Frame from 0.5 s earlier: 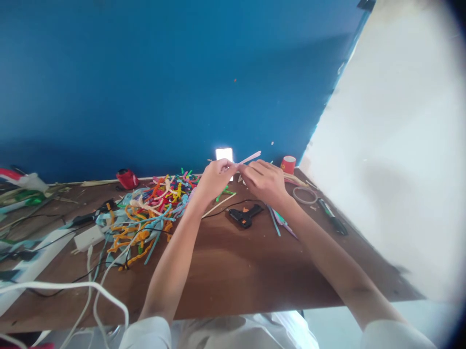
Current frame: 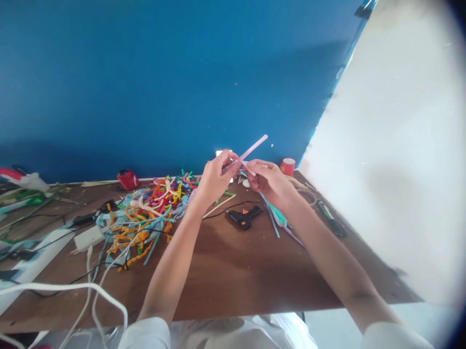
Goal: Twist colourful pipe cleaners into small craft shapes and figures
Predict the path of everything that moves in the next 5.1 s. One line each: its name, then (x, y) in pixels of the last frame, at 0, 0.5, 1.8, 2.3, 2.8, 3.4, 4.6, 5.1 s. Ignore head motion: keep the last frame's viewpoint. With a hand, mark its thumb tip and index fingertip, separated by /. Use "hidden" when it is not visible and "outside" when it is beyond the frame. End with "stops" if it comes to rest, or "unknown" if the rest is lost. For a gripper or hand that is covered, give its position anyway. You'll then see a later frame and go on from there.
left hand: (242, 163)/(240, 165) (248, 166)/(242, 172) (242, 167)/(232, 177) (244, 165)/(241, 174) (240, 171)/(237, 179) (241, 164)/(241, 174) (246, 172)/(244, 179) (246, 170)/(242, 179)
right hand: (247, 164)/(251, 173) (249, 170)/(246, 174) (248, 175)/(243, 177) (250, 161)/(249, 174) (246, 174)/(245, 180) (250, 160)/(250, 179) (252, 167)/(253, 174) (246, 171)/(244, 170)

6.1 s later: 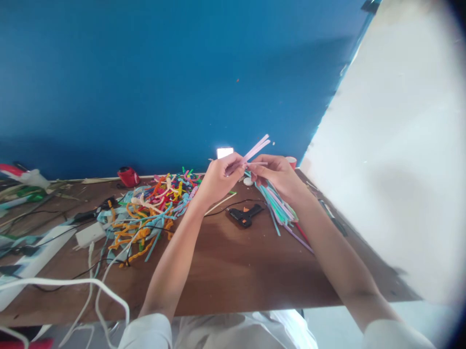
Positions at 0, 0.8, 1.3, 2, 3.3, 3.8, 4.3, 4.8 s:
pale pink pipe cleaner craft: (245, 160) (239, 164) (235, 160) (243, 168) (238, 163) (235, 158) (238, 166) (220, 149)
left hand: (247, 167)/(245, 173) (246, 168)/(240, 177) (246, 165)/(237, 175) (241, 173)/(242, 178) (243, 170)/(235, 177) (245, 163)/(239, 172) (242, 170)/(232, 178) (225, 153)/(218, 167)
right hand: (249, 167)/(251, 174) (253, 171)/(246, 175) (254, 159)/(255, 166) (246, 172)/(246, 174) (249, 176)/(249, 183) (253, 159)/(250, 175) (244, 173)/(250, 179) (236, 173)/(233, 171)

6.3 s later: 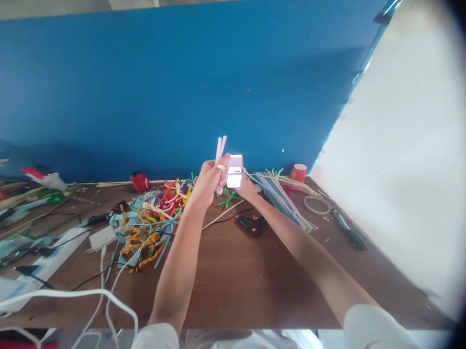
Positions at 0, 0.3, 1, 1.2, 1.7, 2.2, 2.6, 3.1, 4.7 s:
pale pink pipe cleaner craft: (219, 161) (217, 161) (213, 159) (209, 158) (196, 154) (195, 156) (196, 156) (201, 157) (195, 159)
left hand: (233, 154)/(219, 174) (233, 155)/(218, 175) (227, 151)/(220, 174) (221, 146)/(214, 171) (202, 141)/(205, 159) (203, 142)/(204, 160) (206, 141)/(212, 157) (214, 145)/(216, 158) (210, 152)/(209, 158)

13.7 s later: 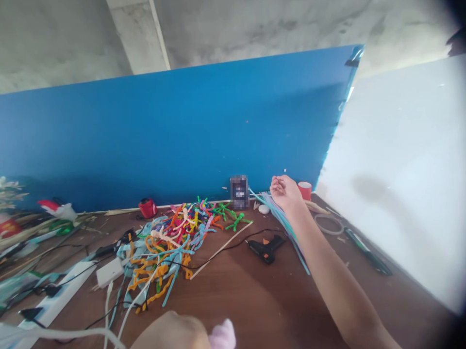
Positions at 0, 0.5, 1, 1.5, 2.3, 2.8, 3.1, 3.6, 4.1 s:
pale pink pipe cleaner craft: hidden hidden hidden (216, 206) (184, 200) (182, 203) (175, 208) (186, 203) (184, 202)

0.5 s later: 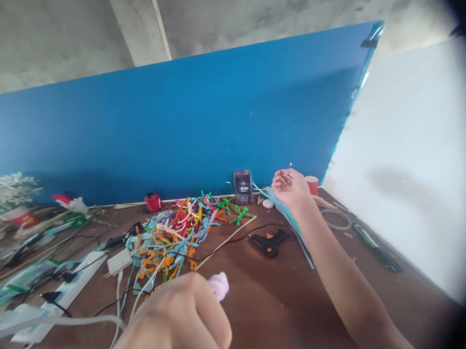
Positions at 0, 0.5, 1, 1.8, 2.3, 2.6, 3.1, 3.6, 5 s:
pale pink pipe cleaner craft: hidden hidden (216, 201) (183, 194) (182, 198) (174, 203) (185, 198) (183, 197) (193, 204)
right hand: (280, 172)/(285, 171) (278, 172)/(283, 172) (273, 175)/(279, 174) stops

